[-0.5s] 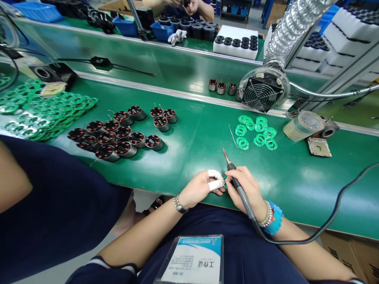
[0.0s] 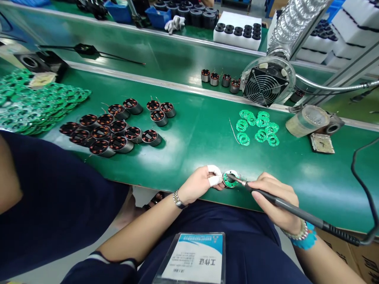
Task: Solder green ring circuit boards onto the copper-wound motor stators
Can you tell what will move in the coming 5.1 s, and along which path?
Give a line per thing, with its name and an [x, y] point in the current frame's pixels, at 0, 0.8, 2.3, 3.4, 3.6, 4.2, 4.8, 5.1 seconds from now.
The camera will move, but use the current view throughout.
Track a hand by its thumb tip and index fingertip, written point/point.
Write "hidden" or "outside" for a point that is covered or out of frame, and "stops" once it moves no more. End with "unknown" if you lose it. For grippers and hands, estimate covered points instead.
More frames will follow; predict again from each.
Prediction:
soldering iron: [278, 202] [277, 202] [253, 191] [285, 211] [300, 201] [292, 152] [282, 148] [282, 147]
stator with green ring board: [230, 179] [231, 179] [233, 182] [233, 182] [236, 181] [237, 180] [224, 70] [216, 72]
left hand: [225, 181]/[222, 180] [225, 180]/[222, 180] [231, 186]/[227, 185] [227, 184]/[223, 182] [227, 184]/[223, 182] [234, 196]/[238, 171] [224, 82]/[219, 69] [227, 84]/[225, 81]
right hand: [254, 192]/[247, 187] [254, 194]/[247, 189] [238, 183]/[236, 179] [262, 201]/[253, 196] [275, 193]/[268, 187] [285, 143]/[287, 135] [274, 144]/[276, 136] [274, 144]/[276, 135]

